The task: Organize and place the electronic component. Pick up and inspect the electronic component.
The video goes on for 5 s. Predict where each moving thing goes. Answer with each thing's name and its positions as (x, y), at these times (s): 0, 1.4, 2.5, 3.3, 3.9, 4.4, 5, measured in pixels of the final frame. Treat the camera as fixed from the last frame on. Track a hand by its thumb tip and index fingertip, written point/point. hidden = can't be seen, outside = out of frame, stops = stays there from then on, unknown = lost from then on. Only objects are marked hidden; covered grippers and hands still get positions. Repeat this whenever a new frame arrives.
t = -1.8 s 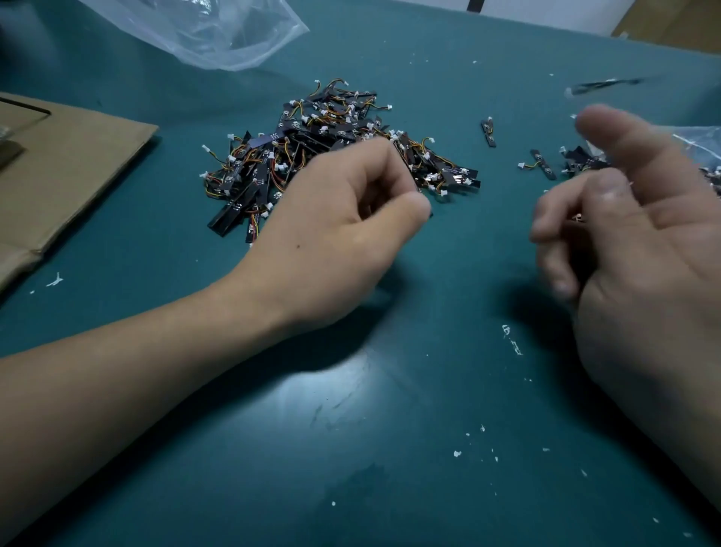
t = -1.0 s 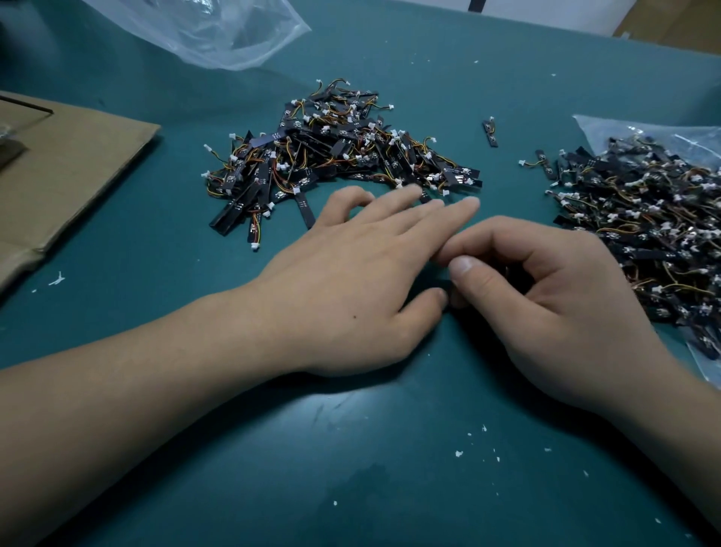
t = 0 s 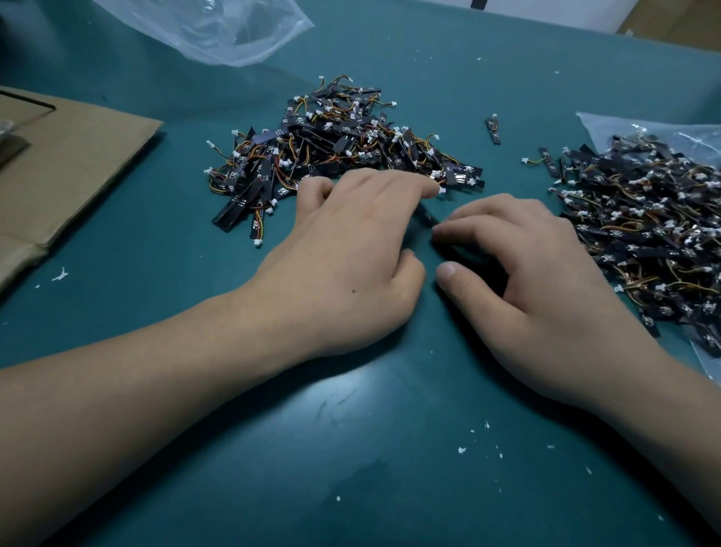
black circuit strip with wire and white plug: (426, 215) (419, 273) (459, 236) (465, 247) (463, 265) hidden hidden
black circuit strip with wire and white plug: (305, 199) (305, 199) (305, 199) (305, 199) (305, 199) (341, 228) (377, 256)
left hand: (407, 251)/(438, 195) (439, 234)/(454, 218) (445, 242)/(442, 288) (448, 242)/(436, 295) (449, 243)/(429, 292) (367, 273)/(354, 235) (343, 249)/(401, 232)
right hand: (441, 267)/(430, 241) (439, 263)/(450, 291) (477, 238)/(466, 289) (476, 245)/(482, 306) (474, 275)/(492, 336) (459, 261)/(433, 263) (440, 271)/(427, 255)

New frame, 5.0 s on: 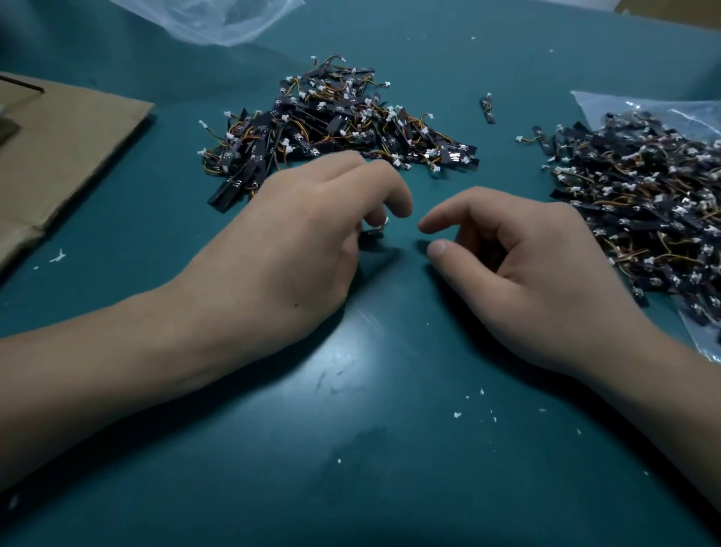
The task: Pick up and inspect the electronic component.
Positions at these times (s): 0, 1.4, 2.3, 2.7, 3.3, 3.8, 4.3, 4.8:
black circuit strip with wire and white plug: (373, 231) (444, 205) (441, 224) (444, 223) (435, 237) (430, 239) (441, 239) (441, 240)
left hand: (339, 226)/(397, 208) (414, 208)/(419, 214) (417, 220)/(424, 228) (421, 219)/(424, 244) (417, 235)/(390, 260) (414, 236)/(399, 266) (419, 234)/(421, 262) (415, 238)/(403, 268)
right hand: (436, 246)/(423, 231) (453, 210)/(450, 266) (454, 222)/(456, 253) (457, 226)/(458, 257) (445, 234)/(451, 265) (442, 239)/(450, 271) (456, 243)/(464, 272) (456, 239)/(461, 275)

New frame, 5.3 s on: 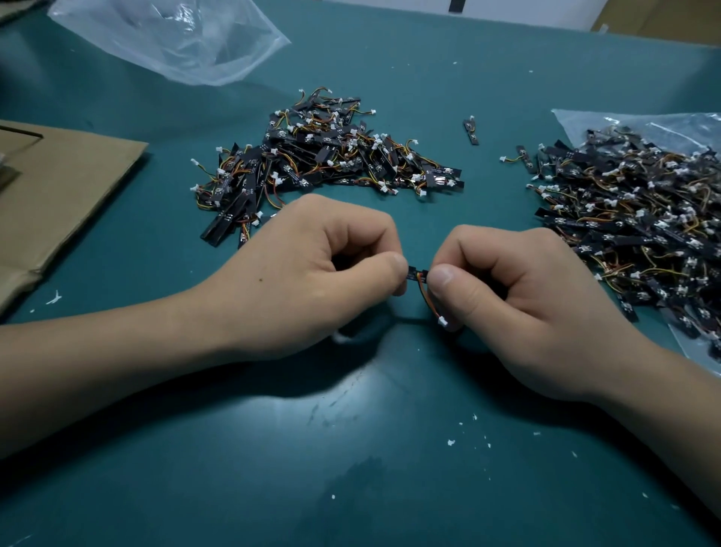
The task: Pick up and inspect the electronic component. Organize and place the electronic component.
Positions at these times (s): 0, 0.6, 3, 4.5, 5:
black circuit strip with wire and white plug: hidden hidden (407, 263) (431, 249) (429, 254)
left hand: (399, 266)/(384, 298) (403, 258)/(400, 287) (390, 282)/(425, 182) (425, 247)/(427, 241) (423, 262)/(436, 243)
right hand: (430, 270)/(444, 304) (434, 277)/(459, 308) (433, 273)/(409, 248) (458, 216)/(453, 292) (457, 256)/(465, 286)

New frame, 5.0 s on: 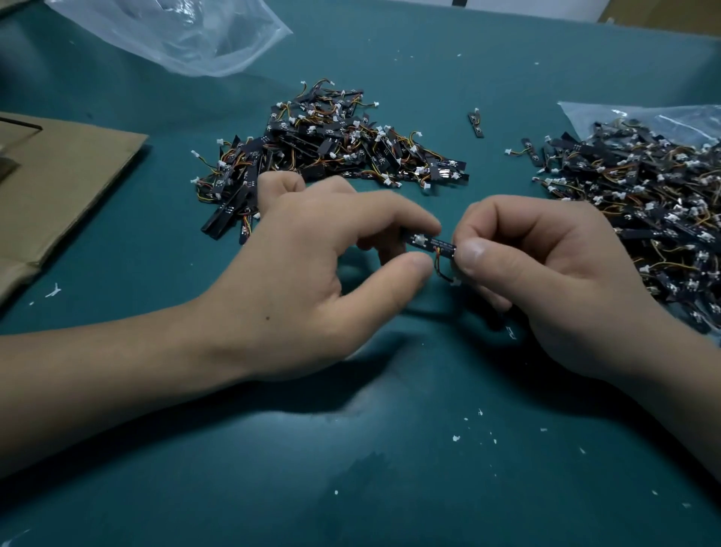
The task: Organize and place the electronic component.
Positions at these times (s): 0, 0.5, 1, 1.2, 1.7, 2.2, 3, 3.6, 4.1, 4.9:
black circuit strip with wire and white plug: (434, 245) (433, 254) (420, 260) (425, 257) (426, 263) (427, 255) (424, 260) (426, 269) (431, 272) (448, 242)
black circuit strip with wire and white plug: (354, 197) (354, 197) (354, 197) (354, 197) (354, 197) (354, 197) (354, 197) (354, 197) (354, 197) (389, 238)
left hand: (428, 253)/(441, 234) (426, 254)/(420, 275) (410, 258)/(399, 281) (410, 251)/(397, 276) (407, 256)/(395, 285) (407, 249)/(397, 279) (402, 249)/(390, 280) (405, 257)/(389, 285) (405, 262)/(388, 289) (409, 243)/(421, 213)
right hand: (463, 247)/(470, 278) (448, 252)/(452, 286) (427, 262)/(437, 290) (433, 266)/(439, 289) (436, 270)/(444, 294) (436, 263)/(442, 285) (434, 270)/(446, 294) (435, 276)/(449, 300) (439, 279)/(455, 304) (466, 249)/(522, 305)

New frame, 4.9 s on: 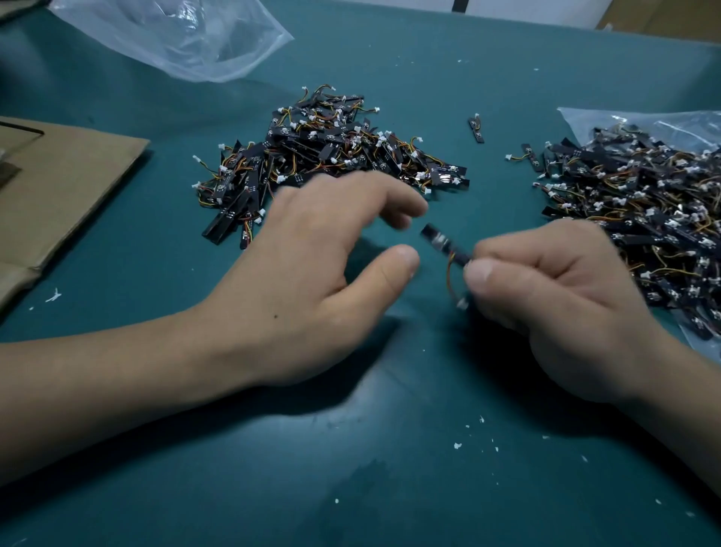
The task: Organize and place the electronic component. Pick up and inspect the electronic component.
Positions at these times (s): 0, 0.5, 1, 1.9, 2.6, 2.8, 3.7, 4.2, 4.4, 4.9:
black circuit strip with wire and white plug: (390, 244) (409, 267) (427, 256) (432, 274) (436, 273) (441, 279) (436, 282) (427, 296) (429, 296) hidden
left hand: (410, 249)/(422, 219) (397, 260)/(421, 236) (422, 252)/(424, 214) (413, 266)/(384, 305) (414, 268)/(390, 309) (420, 272)/(380, 311) (414, 273)/(375, 310) (406, 278)/(375, 307) (403, 270)/(369, 304) (408, 311)/(407, 255)
right hand: (467, 256)/(524, 312) (485, 206)/(466, 215) (441, 246)/(439, 284) (440, 272)/(439, 305) (448, 273)/(440, 304) (451, 276)/(455, 312) (446, 282)/(449, 318) (430, 292)/(460, 331) (433, 298)/(504, 332) (493, 211)/(467, 212)

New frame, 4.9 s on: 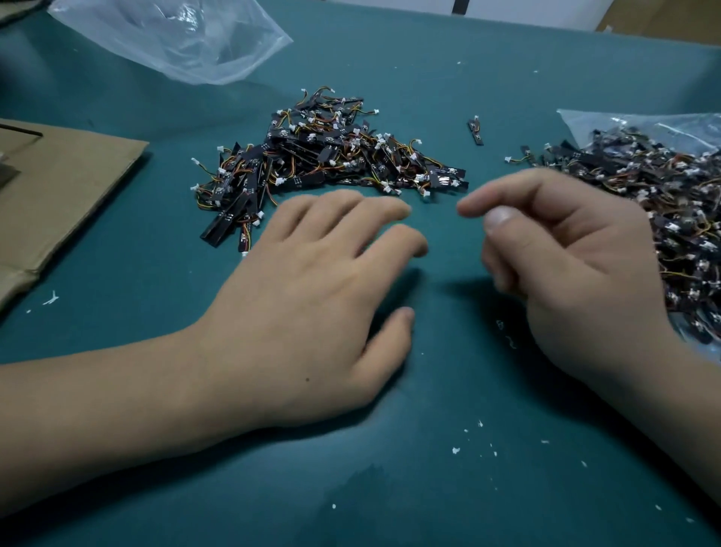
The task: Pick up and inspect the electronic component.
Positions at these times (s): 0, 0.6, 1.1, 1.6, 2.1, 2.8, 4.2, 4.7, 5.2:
black circuit strip with wire and white plug: hidden hidden (389, 276) (402, 282) (420, 256) (447, 216) (433, 268) (425, 259) (423, 264)
black circuit strip with wire and white plug: hidden (289, 208) (391, 282) (397, 285) (415, 290) stops
left hand: (406, 314)/(405, 258) (404, 317)/(398, 268) (369, 267)/(442, 241) (389, 291)/(413, 262) (395, 302)/(411, 223) (403, 264)/(403, 218) (415, 262)/(426, 296) (414, 258)/(408, 294) (411, 257)/(391, 297)
right hand: (491, 214)/(465, 216) (444, 264)/(419, 271) (441, 252)/(430, 233) (416, 284)/(426, 282) (435, 266)/(435, 255) (470, 233)/(468, 242) (457, 233)/(460, 277) (440, 255)/(448, 280) (435, 263)/(447, 288)

